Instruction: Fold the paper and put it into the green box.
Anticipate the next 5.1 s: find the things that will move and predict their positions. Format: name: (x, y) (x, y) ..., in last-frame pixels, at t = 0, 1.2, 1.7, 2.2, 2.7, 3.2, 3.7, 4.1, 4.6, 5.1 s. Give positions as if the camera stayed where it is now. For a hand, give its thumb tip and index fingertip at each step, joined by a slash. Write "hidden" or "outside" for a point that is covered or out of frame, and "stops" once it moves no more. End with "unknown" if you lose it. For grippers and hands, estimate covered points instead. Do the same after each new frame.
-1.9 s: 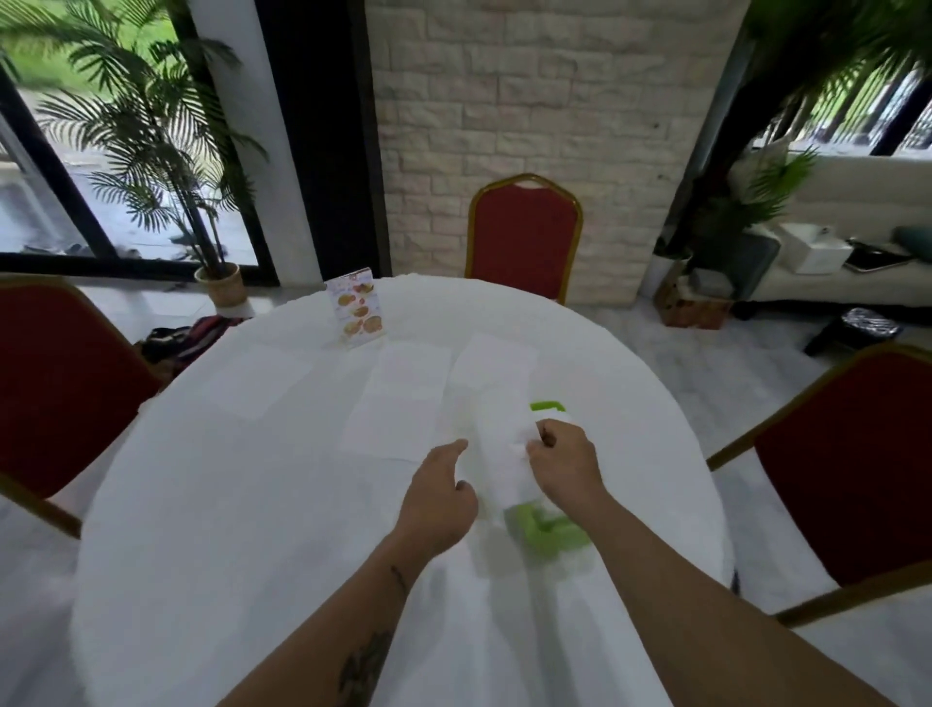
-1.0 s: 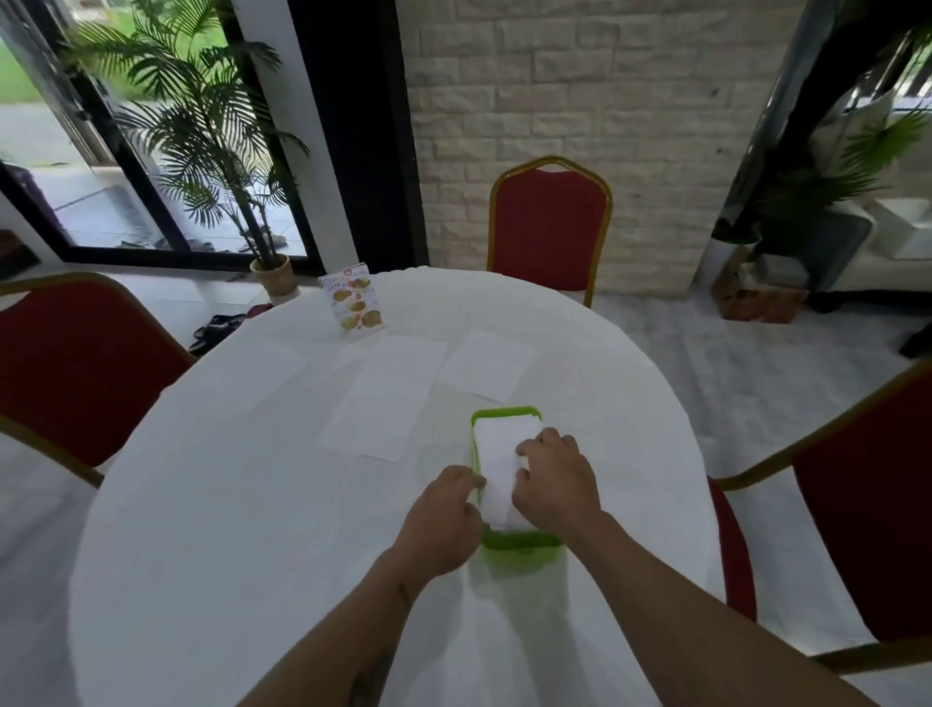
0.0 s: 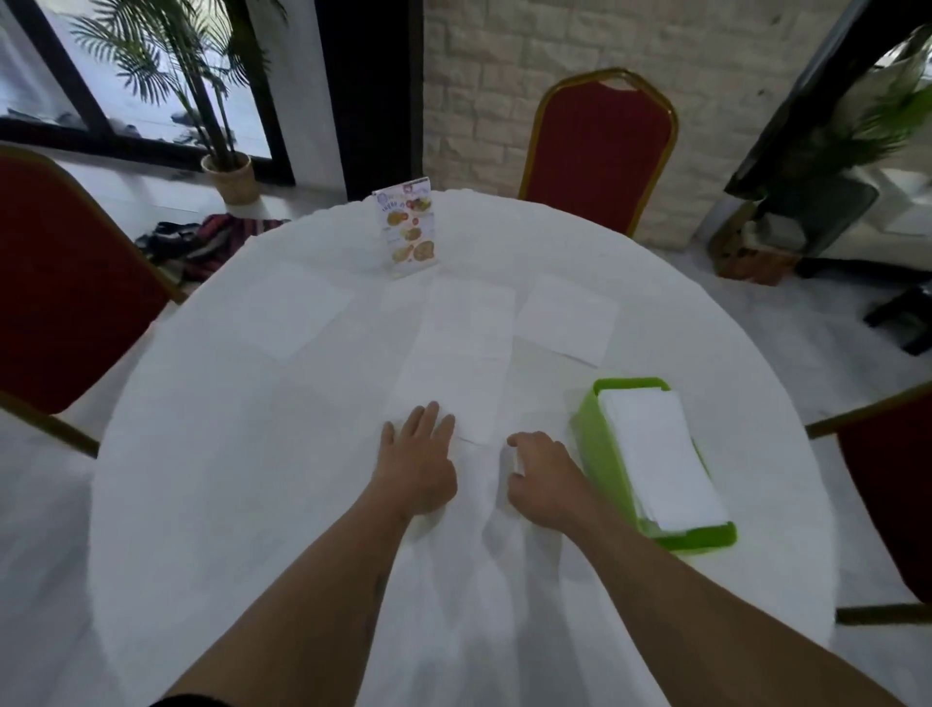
white paper napkin: (449, 398) (464, 523) (440, 541) (446, 555) (530, 484) (647, 449) (640, 445) (635, 446) (658, 446) (658, 446)
left hand: (445, 460)/(446, 412) (409, 579)/(439, 533) (375, 573)/(392, 517) (398, 598)/(426, 541) (491, 516)/(504, 459) (649, 524)/(644, 466) (666, 515)/(663, 463) (666, 519)/(660, 469) (551, 456)/(565, 426) (455, 409)/(447, 365)
right hand: (517, 476)/(511, 439) (523, 523)/(520, 525) (491, 567)/(487, 528) (473, 561)/(461, 555) (566, 486)/(555, 480) (733, 477)/(706, 468) (717, 462)/(691, 431) (700, 498)/(680, 474) (618, 420)/(598, 383) (505, 400)/(504, 368)

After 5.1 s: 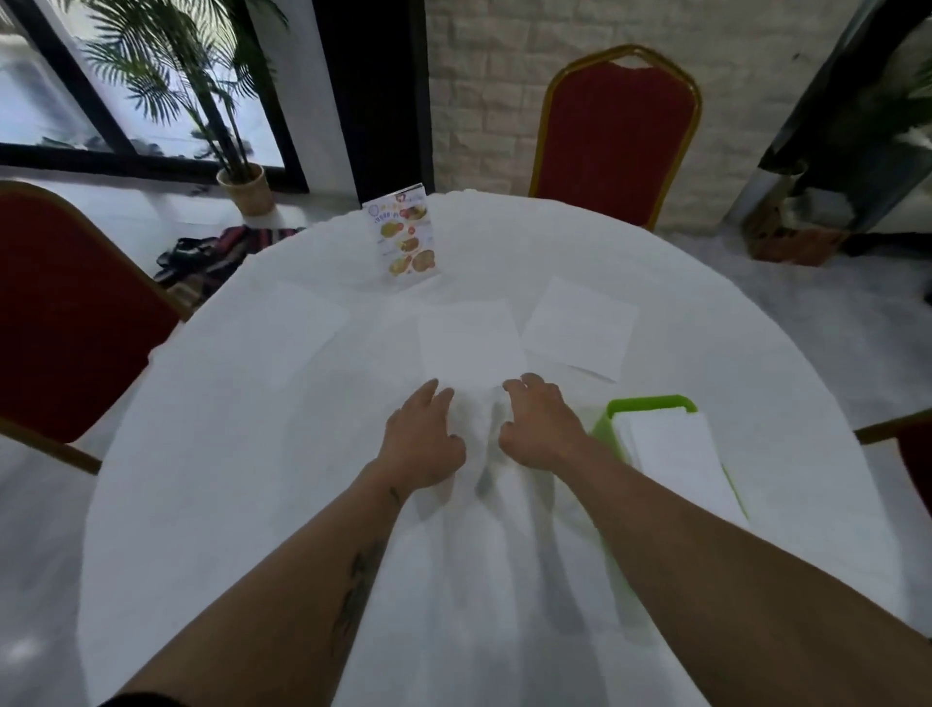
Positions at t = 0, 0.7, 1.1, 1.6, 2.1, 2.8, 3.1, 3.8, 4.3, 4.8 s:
white paper napkin: (470, 344) (475, 389) (470, 470) (437, 511) (449, 510) (473, 528) (601, 446) (661, 473) (645, 472) (653, 485)
left hand: (455, 437)/(447, 388) (427, 466)/(446, 422) (383, 528)/(421, 498) (362, 556)/(381, 521) (406, 588)/(426, 515) (434, 593)/(438, 540) (547, 528)/(541, 473) (691, 544)/(666, 484) (667, 530)/(646, 467) (626, 445)/(614, 406)
right hand: (508, 426)/(508, 389) (527, 413)/(517, 391) (507, 451)/(509, 411) (441, 536)/(435, 496) (471, 526)/(479, 501) (500, 542)/(485, 509) (662, 467)/(630, 453) (747, 511)/(703, 477) (709, 527)/(680, 452) (701, 415)/(681, 379)

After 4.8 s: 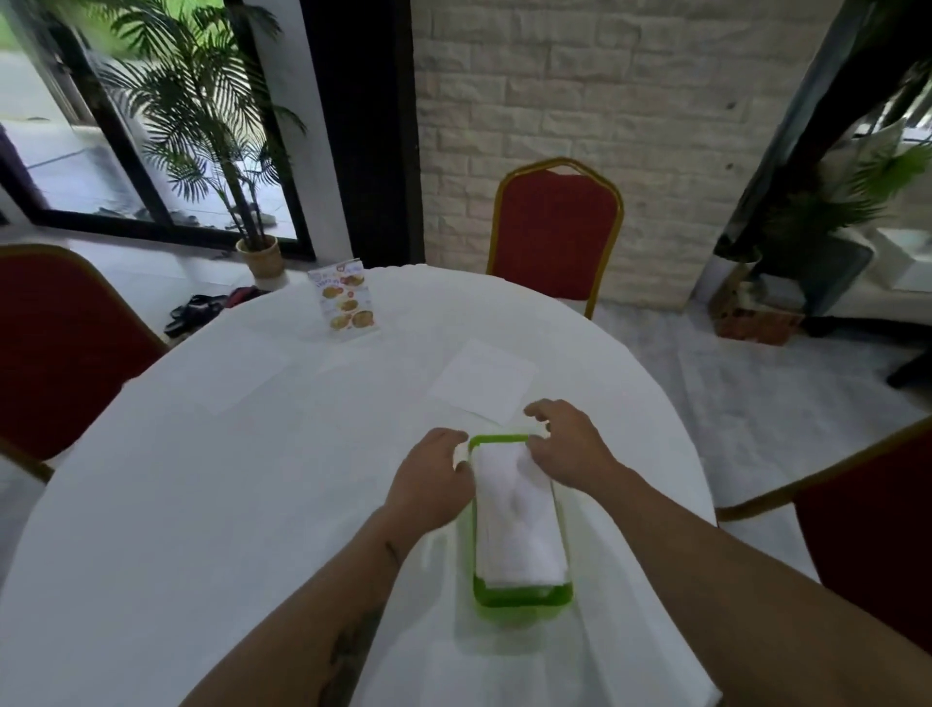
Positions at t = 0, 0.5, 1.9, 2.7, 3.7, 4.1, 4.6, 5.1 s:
white paper napkin: (484, 380) (489, 379) (462, 397) (474, 386) (508, 501) (520, 510) stops
left hand: (462, 463)/(464, 433) (451, 399)/(449, 379) (440, 431)/(452, 399) (432, 423)/(435, 392) (491, 548)/(485, 494) (444, 513)/(460, 480) (229, 441)/(253, 421) (198, 409)/(210, 385)
right hand: (532, 444)/(527, 416) (536, 382)/(543, 362) (477, 384)/(475, 388) (507, 385)/(494, 374) (521, 554)/(515, 501) (518, 480)/(501, 451) (314, 432)/(319, 410) (266, 427)/(278, 411)

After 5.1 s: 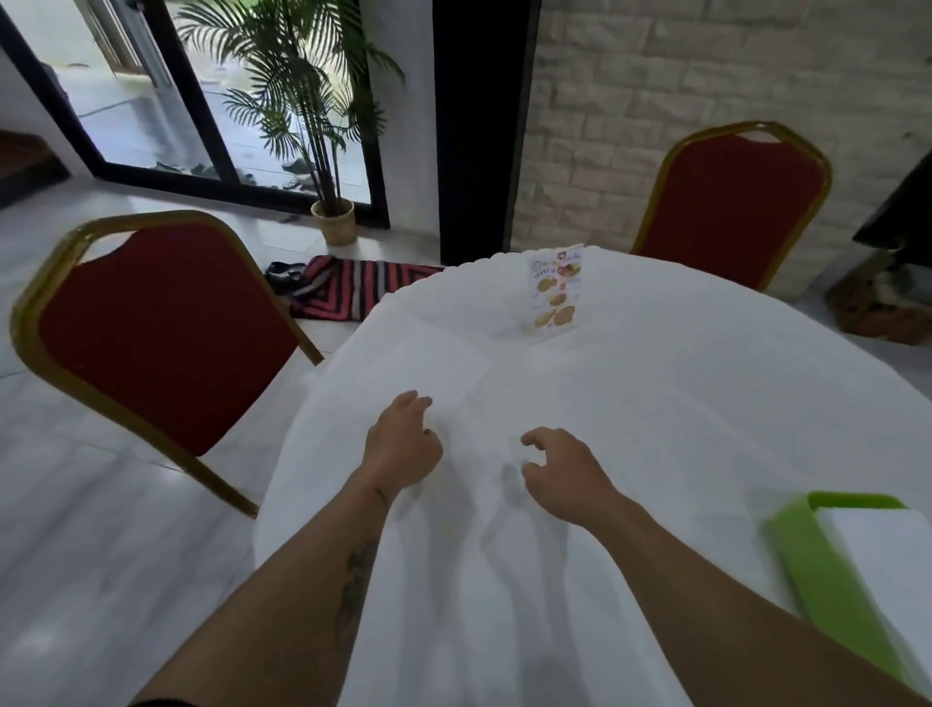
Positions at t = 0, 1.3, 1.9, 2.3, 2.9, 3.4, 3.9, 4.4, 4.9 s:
green plastic box: (866, 590) (866, 590) (866, 590) (866, 590) (866, 590) (866, 590) (866, 590) (866, 590) outside
white paper napkin: (425, 370) (550, 532) (562, 553) (577, 555) (871, 573) (928, 605) (896, 596) (919, 609) outside
left hand: (425, 429)/(425, 396) (497, 573)/(495, 513) (516, 606)/(544, 548) (521, 603)/(543, 547) (770, 594)/(766, 532) (929, 636)/(903, 566) (914, 641)/(863, 560) (903, 590)/(822, 524) outside
right hand: (530, 463)/(525, 438) (577, 577)/(565, 538) (593, 584)/(594, 578) (613, 567)/(597, 564) outside/(927, 578) outside outside outside outside

